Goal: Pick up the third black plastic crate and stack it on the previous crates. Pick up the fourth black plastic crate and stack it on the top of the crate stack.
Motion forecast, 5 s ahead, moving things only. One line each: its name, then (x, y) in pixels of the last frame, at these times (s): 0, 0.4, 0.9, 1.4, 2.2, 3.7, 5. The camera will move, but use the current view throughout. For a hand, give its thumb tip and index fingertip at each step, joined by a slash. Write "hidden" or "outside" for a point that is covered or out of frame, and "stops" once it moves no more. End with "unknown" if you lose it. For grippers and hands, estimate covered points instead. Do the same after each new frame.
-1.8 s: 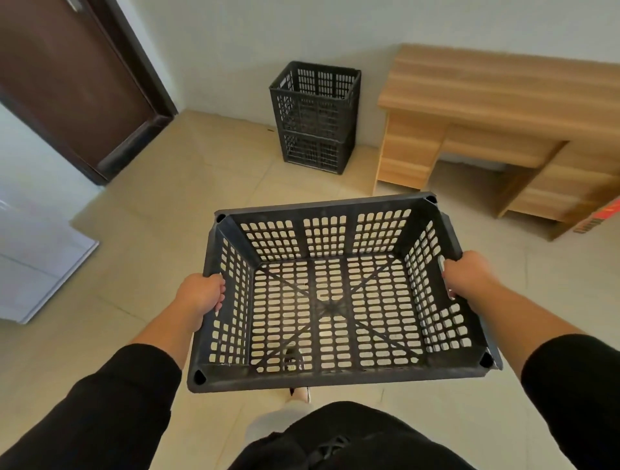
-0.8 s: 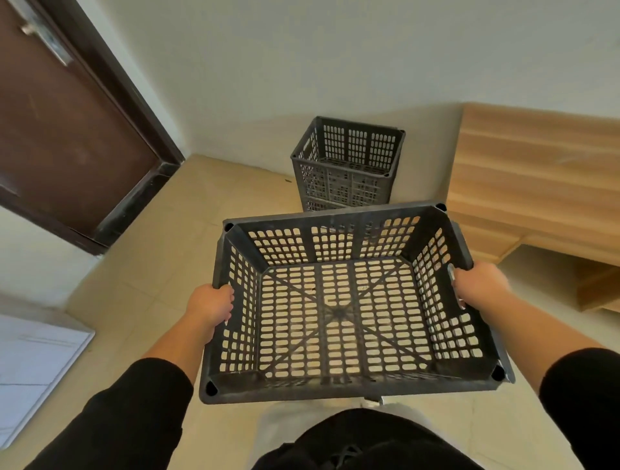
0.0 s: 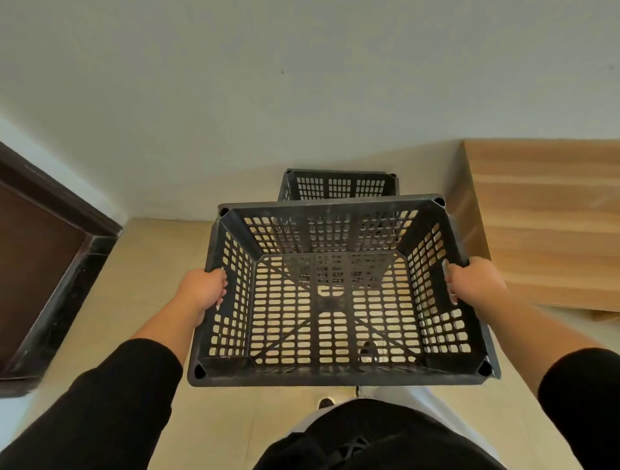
black plastic crate: (336, 293) (338, 217) (330, 170) (333, 156) (337, 159) (339, 158) (337, 147)
left hand: (222, 275)/(226, 284) (241, 204)/(245, 212) (253, 156)/(257, 167) (265, 146)/(266, 153) (267, 149)/(266, 155) (267, 146)/(265, 149) (370, 160)/(381, 153)
right hand: (445, 264)/(450, 274) (428, 196)/(431, 208) (410, 156)/(414, 169) (410, 146)/(416, 154) (412, 151)/(421, 157) (412, 150)/(420, 154) (405, 187)/(433, 190)

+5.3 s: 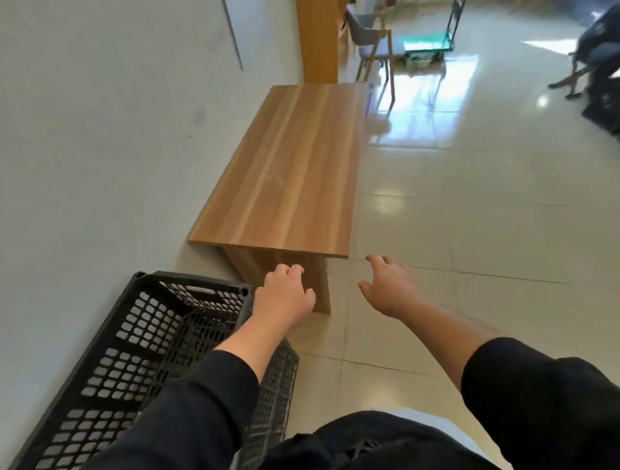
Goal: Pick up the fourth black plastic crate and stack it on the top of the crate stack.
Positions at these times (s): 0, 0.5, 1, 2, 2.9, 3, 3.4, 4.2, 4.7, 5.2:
left hand: (311, 286)/(300, 268) (552, 271)/(536, 248) outside outside outside outside outside outside outside outside
right hand: (361, 279)/(370, 256) (618, 282)/outside outside outside outside outside outside outside outside outside

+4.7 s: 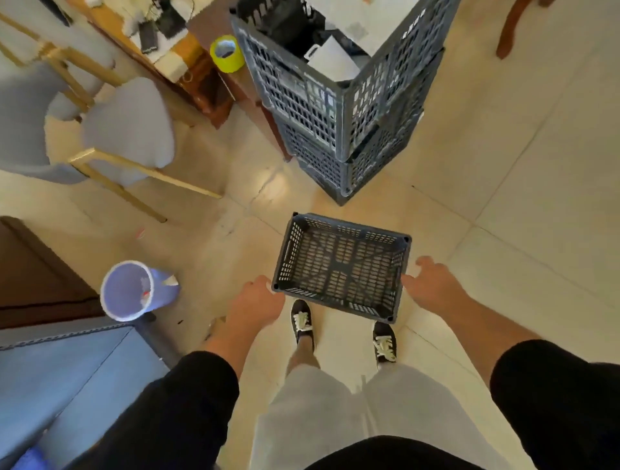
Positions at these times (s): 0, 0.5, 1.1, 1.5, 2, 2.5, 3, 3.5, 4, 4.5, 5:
black plastic crate: (342, 266) (342, 266) (342, 266) (343, 263) (350, 272) (385, 310) (510, 344) outside outside outside outside
left hand: (280, 290)/(268, 281) (279, 256)/(275, 252) (293, 248)/(286, 245) (289, 246)/(289, 246) (292, 242)/(291, 245) (323, 230)/(317, 238) (476, 216)/(463, 218) outside outside outside outside
right hand: (405, 274)/(418, 266) (399, 275)/(414, 277) (395, 276)/(408, 277) (397, 274)/(400, 275) (418, 290)/(422, 292) (491, 378)/(493, 387) outside outside outside outside outside

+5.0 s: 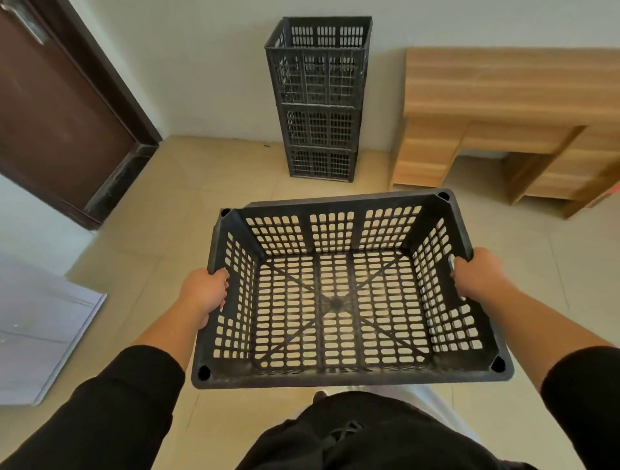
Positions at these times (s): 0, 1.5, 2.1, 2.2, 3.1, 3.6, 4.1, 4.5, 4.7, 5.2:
black plastic crate: (343, 293) (295, 25) outside outside outside outside outside stops
left hand: (224, 270)/(228, 285) outside outside outside outside outside stops
right hand: (454, 259)/(461, 262) (377, 4)/(372, 6) outside outside outside outside stops

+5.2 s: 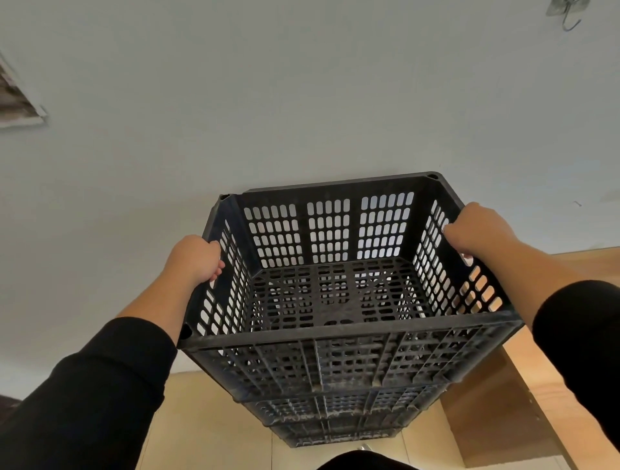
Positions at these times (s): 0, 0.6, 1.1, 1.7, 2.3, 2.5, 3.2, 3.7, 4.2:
left hand: (212, 243)/(216, 261) (310, 261)/(301, 248) (339, 289)/(334, 277) (327, 275)/(316, 250) (250, 243)/(223, 208) (252, 242)/(223, 206) (277, 223)/(268, 188) (318, 216)/(312, 176) (318, 227)/(312, 179)
right hand: (457, 230)/(465, 236) (361, 249)/(369, 241) (367, 283)/(370, 295) (375, 254)/(381, 229) (431, 223)/(447, 188) (428, 218)/(445, 188) (386, 209)/(392, 172) (347, 208)/(351, 171) (348, 215)/(350, 173)

